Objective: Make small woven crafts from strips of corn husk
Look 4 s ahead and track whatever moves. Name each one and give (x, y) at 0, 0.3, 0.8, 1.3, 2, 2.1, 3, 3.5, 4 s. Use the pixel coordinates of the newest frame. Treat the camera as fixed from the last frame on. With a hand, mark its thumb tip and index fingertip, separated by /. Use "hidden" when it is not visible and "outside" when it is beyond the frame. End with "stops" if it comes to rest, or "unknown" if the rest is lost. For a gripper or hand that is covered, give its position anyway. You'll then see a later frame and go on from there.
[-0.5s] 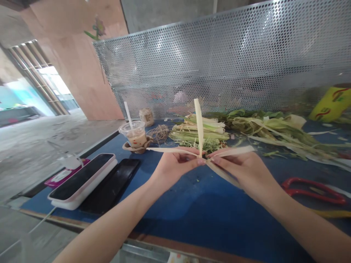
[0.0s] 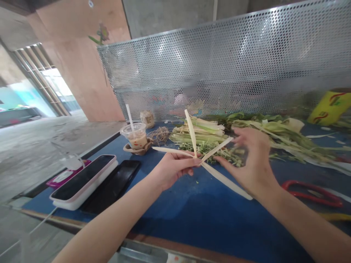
woven corn husk strips: (198, 159) (202, 167) (208, 171) (208, 170) (210, 171) (210, 171) (208, 169) (208, 163) (209, 166)
left hand: (203, 162)/(202, 159) (209, 170)/(206, 165) (213, 178)/(214, 176) (214, 171)/(212, 175) (215, 169)/(213, 178) (213, 166)/(214, 179) (210, 165)/(208, 179) (209, 168)/(211, 173) (205, 180)/(214, 173)
right hand: (218, 156)/(228, 135) (212, 173)/(209, 175) (207, 166)/(208, 161) (214, 164)/(210, 164) (222, 169)/(205, 175) (221, 163)/(208, 168) (224, 170)/(208, 167) (218, 169)/(210, 168) (220, 174)/(211, 173)

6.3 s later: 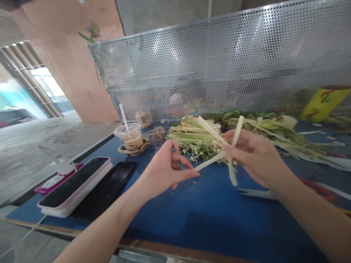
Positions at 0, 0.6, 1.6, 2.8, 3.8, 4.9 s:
woven corn husk strips: (227, 150) (214, 168) (211, 167) (205, 162) (202, 163) (205, 157)
left hand: (202, 173)/(179, 155) (208, 185)/(202, 183) (218, 172)/(221, 178) (194, 148)/(192, 136) (191, 152)/(190, 137) (210, 167)/(206, 149)
right hand: (220, 147)/(222, 141) (206, 175)/(207, 160) (211, 160)/(211, 161) (204, 172)/(195, 157) (198, 166)/(199, 171) (209, 151)/(206, 163)

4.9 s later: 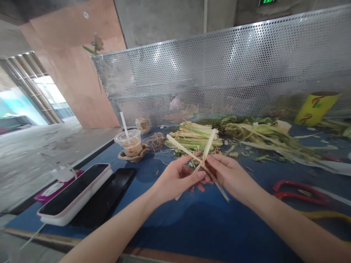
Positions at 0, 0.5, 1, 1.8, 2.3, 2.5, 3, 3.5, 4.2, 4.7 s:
woven corn husk strips: (202, 163) (202, 168) (194, 167) (196, 171) (198, 172) (198, 173) (201, 170) (202, 176) stops
left hand: (206, 173)/(203, 155) (209, 168)/(210, 175) (204, 170)/(202, 172) (192, 157)/(190, 147) (198, 165)/(199, 153) (196, 161)/(199, 153) (205, 167)/(203, 177) (207, 173)/(208, 180) (205, 179)/(202, 155) (205, 175)/(210, 183)
right hand: (206, 157)/(202, 169) (204, 163)/(206, 167) (205, 180)/(205, 182) (203, 176)/(196, 161) (194, 175)/(204, 184) (195, 176)/(202, 184) (205, 162)/(208, 168) (206, 160)/(208, 167) (199, 177)/(201, 179) (199, 179)/(201, 185)

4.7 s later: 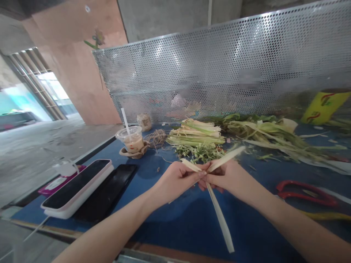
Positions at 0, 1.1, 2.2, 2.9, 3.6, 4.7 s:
woven corn husk strips: (205, 173) (191, 157) (200, 165) (202, 171) (199, 174) (214, 198)
left hand: (206, 173)/(212, 181) (192, 155)/(198, 158) (203, 171)/(201, 165) (206, 179)/(207, 175) (205, 170)/(207, 182) (221, 205)/(225, 214)
right hand: (200, 176)/(202, 183) (216, 171)/(209, 148) (203, 162)/(204, 154) (203, 170)/(212, 175) (211, 173)/(201, 171) (199, 169)/(182, 167)

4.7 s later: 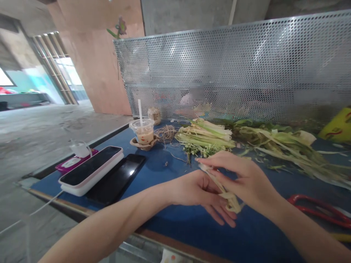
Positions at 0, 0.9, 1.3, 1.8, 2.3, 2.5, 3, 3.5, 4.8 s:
woven corn husk strips: (229, 198) (224, 196) (218, 186) (217, 179) (216, 178) (213, 173) (219, 176) (225, 167) (227, 166)
left hand: (237, 206)/(238, 215) (221, 205)/(230, 206) (217, 200)/(225, 198) (218, 192)/(219, 186) (211, 191)/(216, 187) (217, 189)/(216, 184) (215, 192)/(209, 162) (220, 186)/(206, 155) (226, 185)/(219, 176)
right hand: (214, 168)/(198, 163) (236, 199)/(219, 194) (234, 194)/(222, 201) (233, 183)/(221, 190) (225, 187)/(224, 195) (227, 185)/(212, 183) (213, 187)/(206, 163) (215, 176)/(212, 174) (222, 166)/(221, 160)

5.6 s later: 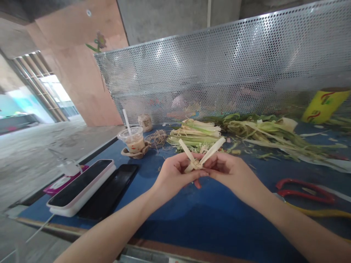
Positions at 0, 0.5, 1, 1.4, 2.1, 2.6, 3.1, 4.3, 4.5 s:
woven corn husk strips: (196, 165) (192, 163) (193, 160) (204, 169) (198, 178) (198, 173) (209, 164) (198, 168) (194, 165)
left hand: (209, 174)/(206, 159) (200, 164)/(196, 161) (190, 150)/(199, 152) (201, 158)/(201, 147) (198, 158)/(198, 158) (191, 152)/(193, 146) (211, 177)/(208, 187) (208, 176)/(207, 163) (204, 166)/(204, 167)
right hand: (202, 170)/(205, 169) (207, 167)/(205, 171) (203, 171)/(201, 163) (196, 172)/(196, 169) (194, 183)/(199, 188) (195, 179)/(193, 181) (203, 163)/(206, 168) (206, 163)/(214, 171) (205, 165)/(209, 169)

